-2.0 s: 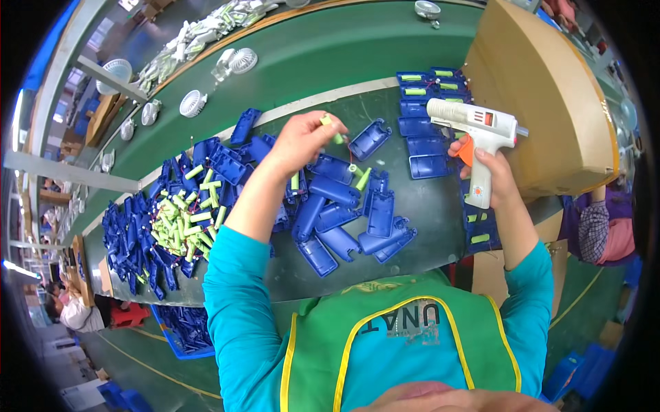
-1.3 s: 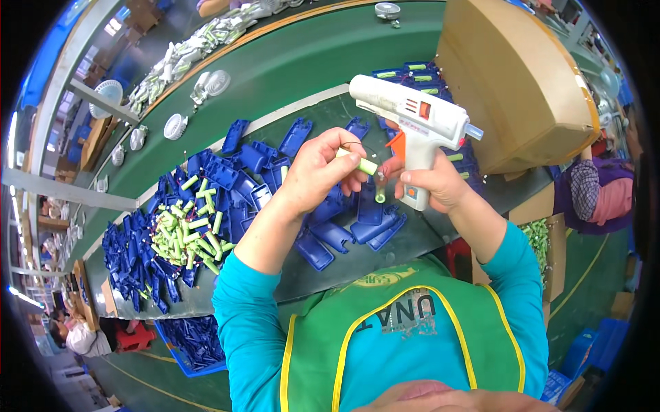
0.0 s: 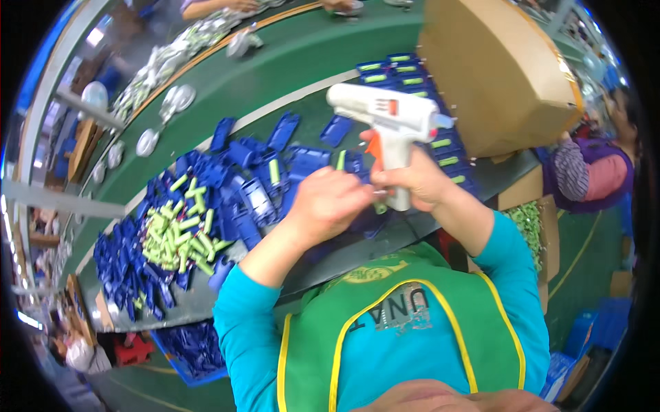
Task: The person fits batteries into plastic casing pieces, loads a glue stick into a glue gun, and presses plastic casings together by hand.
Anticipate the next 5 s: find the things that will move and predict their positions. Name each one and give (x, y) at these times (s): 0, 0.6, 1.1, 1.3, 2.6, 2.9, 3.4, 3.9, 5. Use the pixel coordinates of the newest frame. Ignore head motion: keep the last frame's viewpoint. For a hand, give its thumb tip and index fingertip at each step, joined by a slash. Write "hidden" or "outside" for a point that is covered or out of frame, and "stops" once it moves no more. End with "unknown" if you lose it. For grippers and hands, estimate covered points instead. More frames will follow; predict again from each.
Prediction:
white hot glue gun: (392, 115) (382, 118) (408, 96) (412, 92) (431, 92) (432, 92) (436, 95) (428, 105) (438, 104)
green battery with wires: hidden hidden (282, 122) (282, 122) (282, 122) (282, 122) (282, 122) (284, 124) (382, 110)
green battery with wires: (379, 204) (356, 192) (369, 164) (360, 160) (381, 94) stops
left hand: (364, 199)/(368, 195) (343, 191)/(346, 187) (374, 183)/(376, 160) (370, 170)/(373, 160) (376, 99)/(371, 97) (376, 99)/(371, 97) (354, 95)/(352, 88) (280, 131)/(278, 124) (379, 120)/(377, 112)
right hand: (376, 178)/(364, 138) (369, 173)/(358, 135) (399, 158)/(376, 117) (406, 150)/(381, 109) (427, 118)/(420, 112) (426, 117)/(419, 113) (433, 122)/(426, 117) (428, 129)/(418, 128) (437, 125)/(427, 126)

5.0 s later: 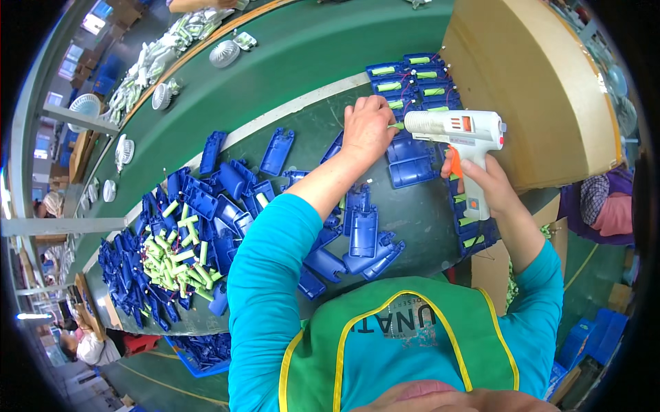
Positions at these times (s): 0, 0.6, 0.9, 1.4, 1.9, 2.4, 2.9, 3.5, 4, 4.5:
white hot glue gun: (466, 132) (468, 138) (474, 140) (463, 157) (478, 156) (485, 155) (477, 154) (492, 157) (476, 188) (476, 189)
green battery with wires: (342, 201) (342, 201) (344, 193) (352, 189) (366, 159) (411, 147) (409, 147) stops
green battery with wires: (262, 200) (262, 200) (262, 200) (262, 200) (262, 200) (262, 200) (262, 200) (262, 200) (264, 204) (375, 198)
left hand: (393, 133)/(391, 124) (385, 128)/(380, 118) (346, 189)/(336, 181) (351, 195)/(340, 182) (368, 168)/(358, 161) (407, 150)/(401, 142) (400, 152)/(394, 148) (312, 159)/(318, 150) (254, 202)/(258, 196) (367, 186)/(365, 179)
right hand: (463, 161)/(450, 155) (465, 167)/(455, 164) (477, 175)/(457, 162) (459, 189)/(452, 185) (478, 189)/(462, 176) (483, 186)/(467, 176) (473, 184)/(462, 178) (500, 196)/(476, 175) (478, 223)/(463, 207) (469, 226)/(463, 211)

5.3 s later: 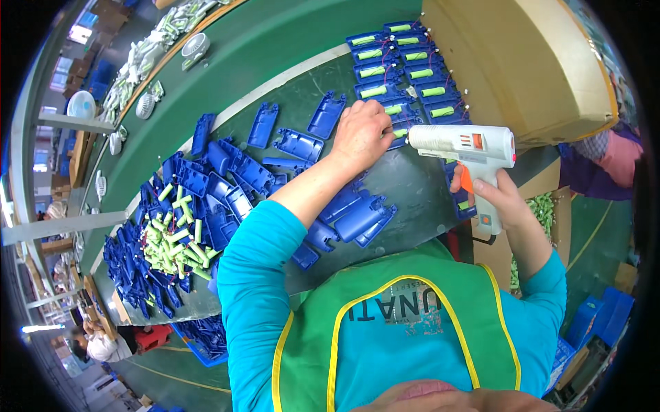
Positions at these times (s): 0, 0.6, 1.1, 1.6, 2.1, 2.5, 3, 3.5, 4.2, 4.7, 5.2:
white hot glue gun: (474, 147) (475, 147) (500, 146) (505, 159) (503, 164) (469, 170) (479, 168) (491, 164) (498, 157) (502, 152) (499, 158)
blue plastic casing half: hidden hidden (348, 173) (398, 162) (407, 159) stops
blue plastic casing half: (343, 204) (343, 204) (343, 204) (402, 200) (418, 185) stops
blue plastic casing half: (360, 217) (360, 217) (360, 217) (360, 217) (360, 217) (399, 216) (406, 214) (409, 218) (433, 195) (420, 207) (420, 207)
blue plastic casing half: (376, 228) (376, 228) (376, 228) (376, 228) (376, 228) (376, 228) (376, 228) (410, 243) (437, 221) (425, 230) (425, 230)
left hand: (389, 136)/(386, 133) (392, 136)/(389, 130) (354, 210)/(351, 181) (396, 187)/(406, 169) (410, 197)/(407, 180) (392, 246)/(403, 213) (395, 221)/(401, 200) (397, 235)/(399, 221) (426, 218)/(426, 202) (221, 252)/(218, 251) (178, 239)/(171, 237)
right hand: (474, 184)/(460, 163) (473, 182)/(462, 171) (505, 187)/(479, 163) (506, 201)/(482, 171) (502, 208)/(482, 177) (468, 208)/(457, 187) (475, 206)/(468, 190) (491, 207)/(474, 181) (502, 196)/(483, 167) (508, 194)/(486, 161) (500, 200)/(479, 172)

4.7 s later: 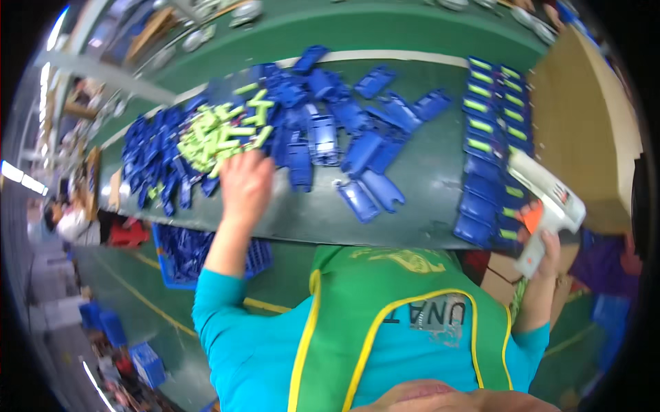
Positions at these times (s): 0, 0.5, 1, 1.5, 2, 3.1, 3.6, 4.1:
white hot glue gun: (551, 198) (549, 199) (529, 200) (530, 201) (536, 208) (495, 170) (492, 167) (481, 170)
green battery with wires: hidden (230, 127) (340, 101) (405, 113) (425, 126) (419, 197) (422, 205) (415, 216)
green battery with wires: hidden hidden (357, 134) (444, 122) (436, 163) hidden hidden hidden
left hand: (273, 169)/(271, 166) (239, 133)/(233, 127) (346, 110)/(352, 88) (403, 117)/(415, 104) (428, 136)/(431, 123) (430, 210)/(432, 201) (442, 204)/(437, 201) (435, 210)/(433, 212)
right hand: (546, 231)/(534, 201) (540, 231)/(529, 205) (520, 231)/(513, 209) (521, 231)/(514, 206) (527, 238)/(518, 207) (456, 206)/(467, 169) (453, 202)/(463, 168) (447, 209)/(464, 175)

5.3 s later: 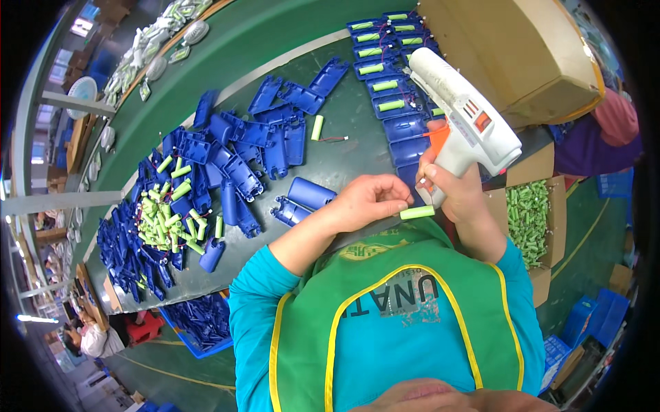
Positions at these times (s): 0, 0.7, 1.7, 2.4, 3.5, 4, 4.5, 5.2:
white hot glue gun: (466, 115) (491, 169) (476, 154) (476, 151) (478, 151) (472, 171) (477, 169) (487, 174)
green battery with wires: (417, 212) (405, 134) (403, 132) (409, 126) stops
green battery with wires: (318, 128) (318, 128) (318, 128) (318, 128) (318, 128) (320, 122) (365, 135) (412, 150)
left hand: (405, 207)/(408, 201) (398, 129)/(394, 124) (401, 140)/(394, 131) (405, 135)/(399, 126) (391, 130)/(387, 116) (318, 138)/(309, 128) (361, 149)/(355, 136) (407, 157)/(404, 152)
right hand: (426, 168)/(432, 126) (481, 210)/(481, 160) (472, 191)/(464, 164) (472, 188)/(465, 166) (476, 188)/(468, 167) (475, 208)/(462, 177) (474, 206)/(467, 181) (489, 211)/(476, 179)

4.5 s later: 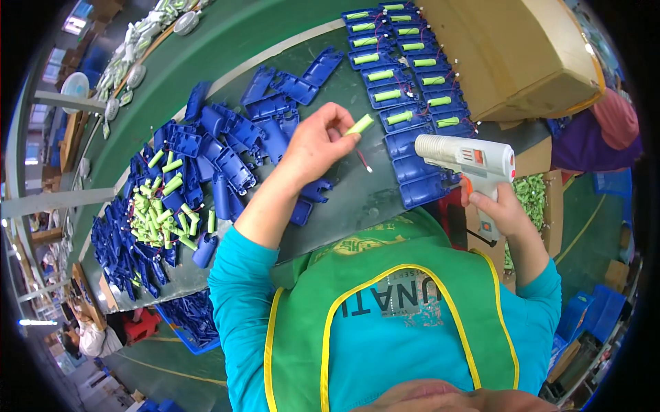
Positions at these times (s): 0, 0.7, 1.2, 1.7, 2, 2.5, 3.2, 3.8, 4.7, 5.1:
white hot glue gun: (474, 161) (485, 165) (485, 164) (480, 157) (483, 159) (491, 165) (480, 187) (483, 186) (489, 192) (490, 191)
green battery with wires: (359, 126) (408, 140) (406, 141) (409, 139) (411, 139) (405, 141) stops
green battery with wires: hidden hidden hidden hidden hidden hidden (188, 205) (292, 195) (410, 173) (410, 164)
left hand: (355, 140)/(350, 127) (403, 148)/(399, 142) (400, 149)/(400, 141) (403, 147)/(400, 140) (405, 146)/(401, 140) (314, 143)/(308, 130) (213, 217)/(205, 212) (306, 195)/(297, 188) (404, 180)/(404, 169) (406, 170)/(404, 162)
right hand: (471, 198)/(465, 173) (487, 203)/(473, 171) (484, 200)/(471, 176) (475, 190)/(466, 174) (478, 194)/(470, 179) (495, 204)/(481, 174) (477, 226)/(470, 207) (475, 225)/(474, 203) (485, 227)/(479, 209) (485, 227)/(479, 207)

